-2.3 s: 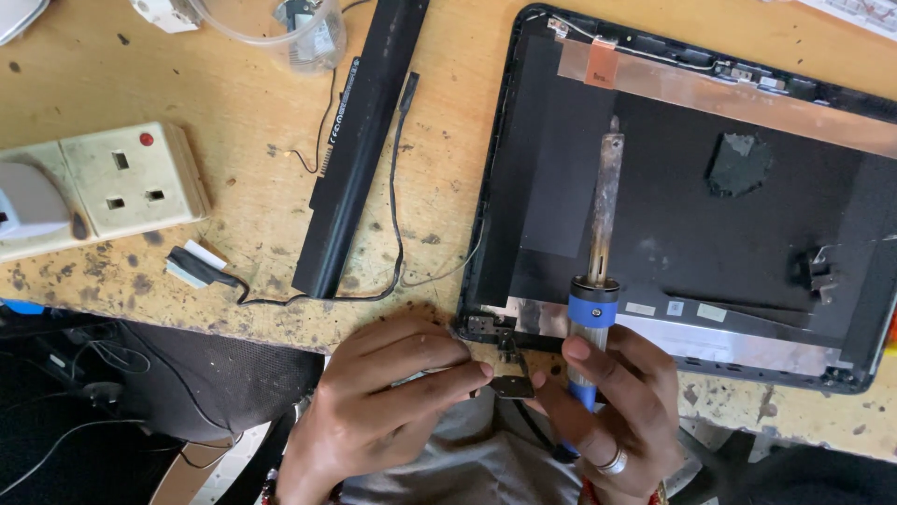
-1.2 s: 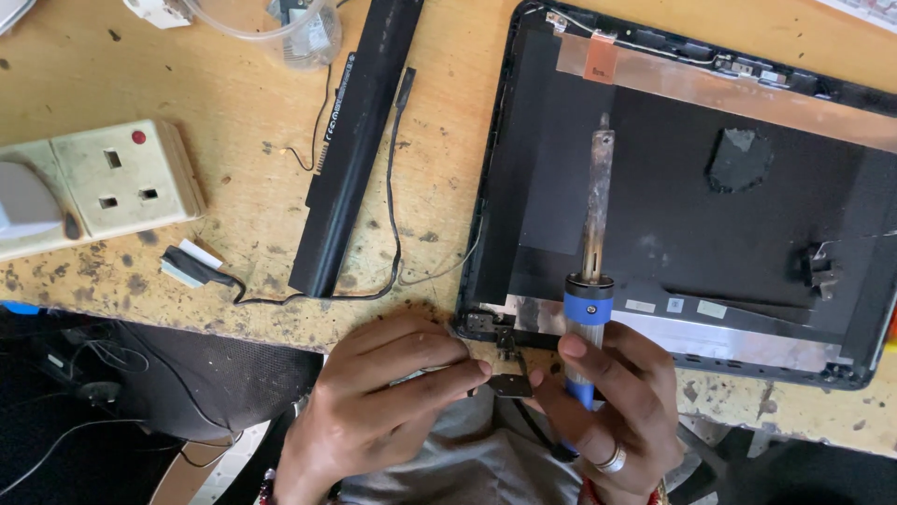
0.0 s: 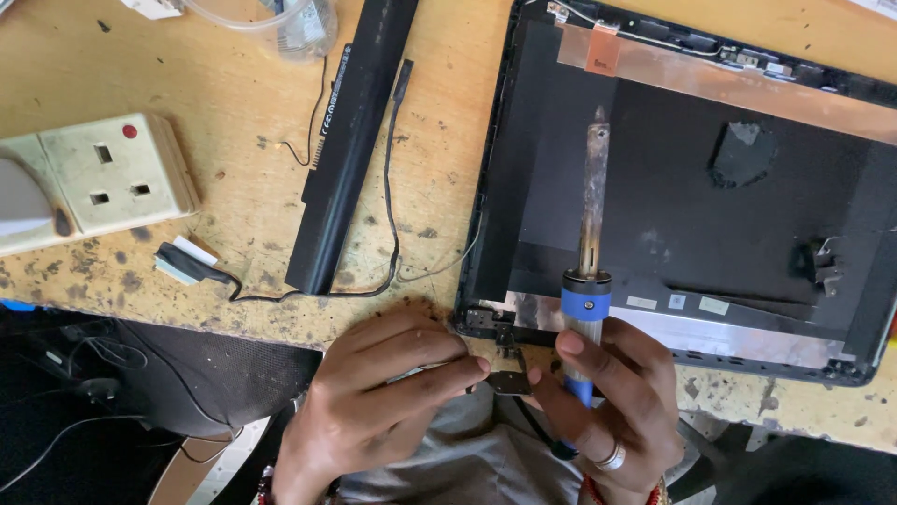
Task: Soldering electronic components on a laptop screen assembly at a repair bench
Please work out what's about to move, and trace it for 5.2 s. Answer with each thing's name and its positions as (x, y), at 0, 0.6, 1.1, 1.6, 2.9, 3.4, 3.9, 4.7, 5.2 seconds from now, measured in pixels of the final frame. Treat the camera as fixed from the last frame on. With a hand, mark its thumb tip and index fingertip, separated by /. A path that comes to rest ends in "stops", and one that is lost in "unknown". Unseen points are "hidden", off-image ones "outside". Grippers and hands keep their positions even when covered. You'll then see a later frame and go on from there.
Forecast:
blue soldering iron: (586, 299) (585, 298) (586, 298) (586, 297) (694, 394) (749, 371) (786, 377) (753, 370) (771, 365)
metal laptop hinge: (507, 376) (507, 375) (508, 375) (508, 375) (413, 340) (426, 310) stops
left hand: (464, 381)/(479, 371) (459, 384)/(477, 371) (464, 384)/(480, 370) (466, 382)/(477, 370) (376, 370)/(392, 345) (392, 375)/(387, 323) outside outside/(844, 431) outside
right hand: (526, 370)/(539, 379) (525, 369)/(539, 381) (528, 369)/(539, 379) (525, 372)/(539, 379) (775, 479)/(836, 442) (778, 473)/(825, 446) (708, 452)/(703, 444) (686, 421)/(695, 433) (710, 429)/(698, 403)

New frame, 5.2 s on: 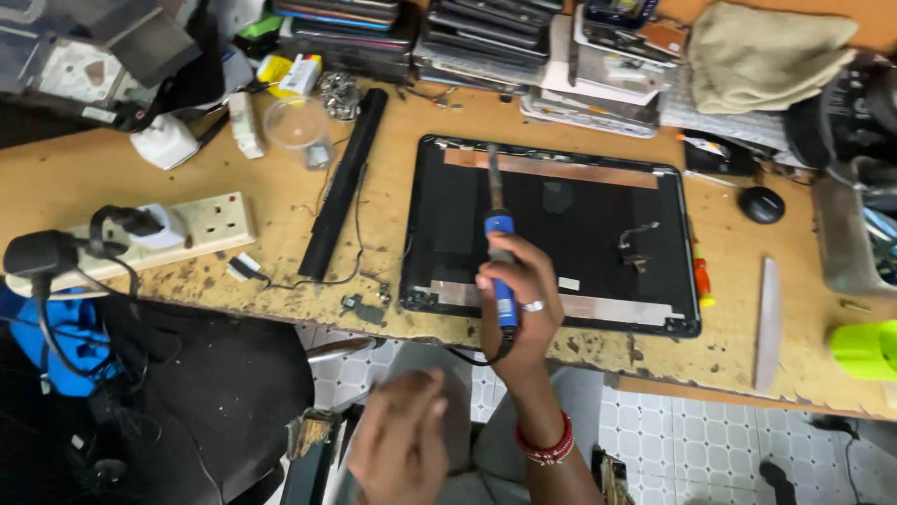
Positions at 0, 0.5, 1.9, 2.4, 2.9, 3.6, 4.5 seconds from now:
blue soldering iron: (500, 238) (490, 233) (508, 280) (512, 291) (497, 308) (587, 250) (531, 283)
left hand: (443, 399)/(448, 382) (386, 324)/(385, 312) (361, 304)/(377, 295) (363, 298)/(374, 295) (363, 301)/(375, 296) (358, 306)/(374, 302) (373, 302)/(385, 296)
right hand: (487, 279)/(483, 271) (477, 275)/(481, 271) (534, 292)/(570, 298) (523, 311)/(561, 300) (503, 315)/(552, 309) (582, 315)/(622, 309) (595, 305)/(630, 270)

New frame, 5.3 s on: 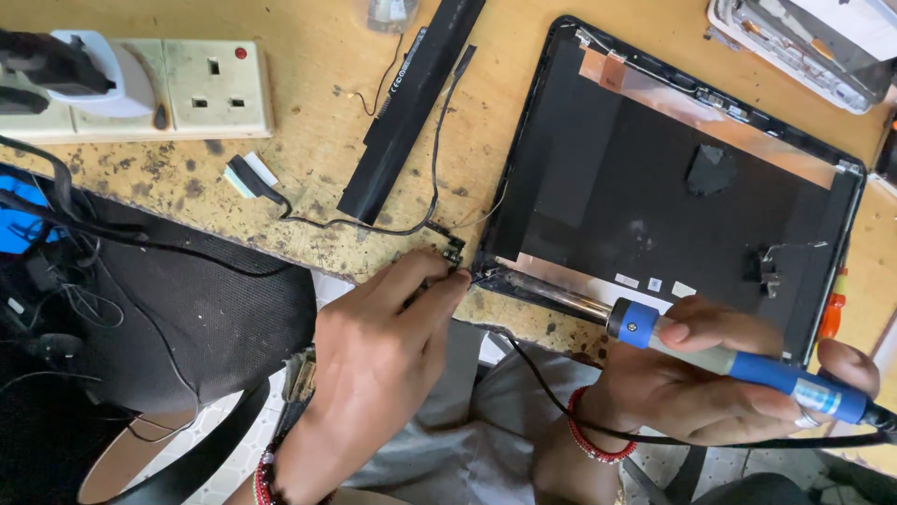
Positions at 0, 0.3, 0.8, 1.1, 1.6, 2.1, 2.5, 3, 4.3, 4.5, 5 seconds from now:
left hand: (446, 286)/(465, 285) (445, 290)/(464, 285) (451, 290)/(463, 287) (449, 292)/(464, 286) (451, 294)/(462, 284) (453, 295)/(464, 288) (454, 295)/(466, 287) (452, 303)/(464, 298) (449, 296)/(462, 308) stops
right hand: (713, 320)/(776, 386) (776, 399)/(820, 343) (781, 405)/(823, 336) (780, 410)/(817, 338) (744, 383)/(798, 366) (784, 425)/(800, 363) (786, 426)/(794, 369) (781, 420)/(762, 345) (782, 416)/(798, 366) (778, 413)/(764, 346) (780, 407)/(802, 360)

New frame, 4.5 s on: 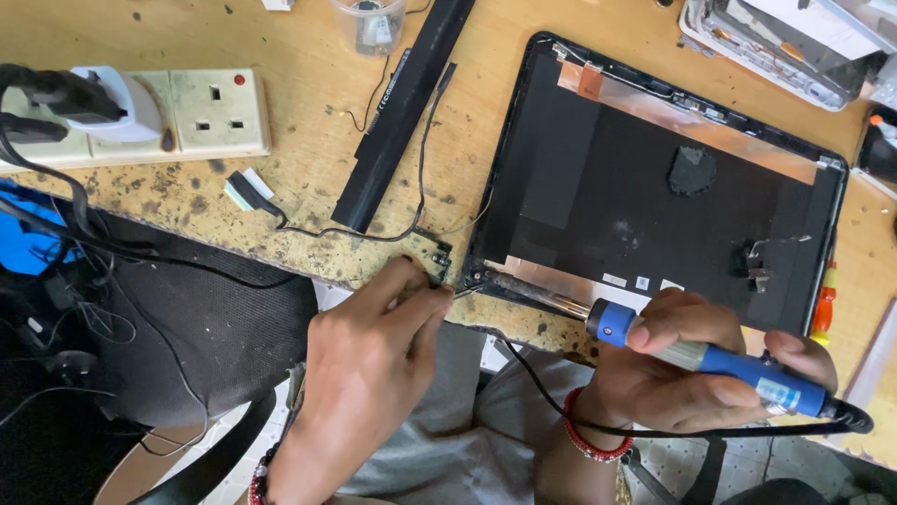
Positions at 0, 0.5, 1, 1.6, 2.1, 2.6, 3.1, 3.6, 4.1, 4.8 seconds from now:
left hand: (436, 297)/(449, 308) (435, 298)/(450, 308) (439, 296)/(451, 307) (437, 298)/(450, 308) (437, 298)/(451, 305) (441, 300)/(453, 304) (443, 293)/(452, 283) (435, 297)/(458, 283) (433, 290)/(456, 284) (429, 296)/(453, 276)
right hand: (742, 393)/(734, 333) (741, 387)/(765, 343) (739, 374)/(770, 336) (741, 372)/(767, 335) (740, 369)/(761, 330) (733, 374)/(744, 332) (737, 371)/(757, 332) (745, 369)/(725, 332) (724, 396)/(743, 341) (745, 384)/(756, 328)

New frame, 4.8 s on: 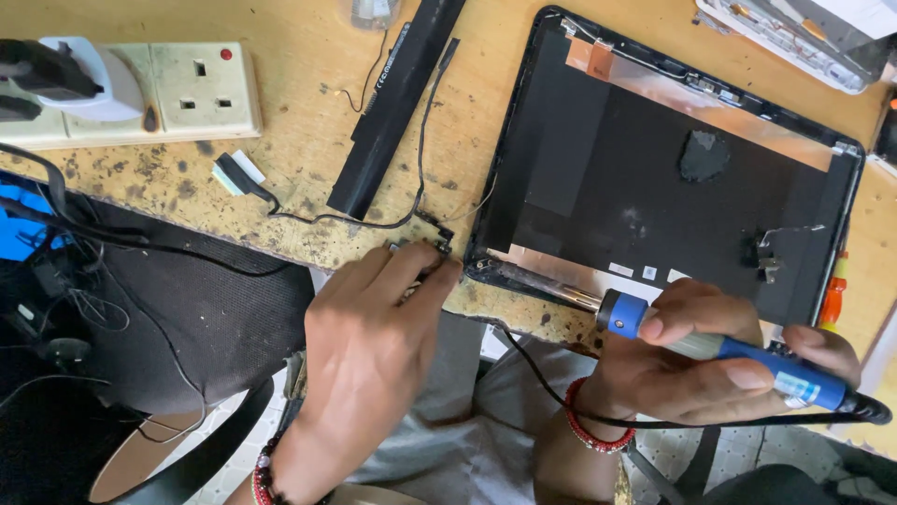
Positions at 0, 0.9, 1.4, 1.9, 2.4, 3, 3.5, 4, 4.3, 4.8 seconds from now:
blue soldering iron: (639, 320) (644, 321) (652, 323) (665, 339) (687, 345) (696, 342) (691, 376) (747, 419) stops
metal laptop hinge: (437, 237) (439, 222) (440, 220) (438, 219) (435, 217) hidden hidden hidden hidden hidden
left hand: (429, 285)/(454, 265) (431, 255)/(457, 256) (430, 266)/(468, 257) (457, 258)/(479, 264) (484, 271)/(499, 283) (492, 266)/(507, 280) (496, 266)/(508, 282) (513, 295)/(523, 294) (511, 292)/(530, 290) (522, 288)/(537, 297)
right hand: (761, 379)/(772, 320) (772, 382)/(795, 314) (782, 364)/(802, 317) (771, 383)/(804, 357) (829, 394)/(843, 348) (840, 387)/(845, 339) (827, 441)/(859, 397) (814, 460)/(844, 429) (807, 441)/(825, 408) (837, 454)/(854, 427)

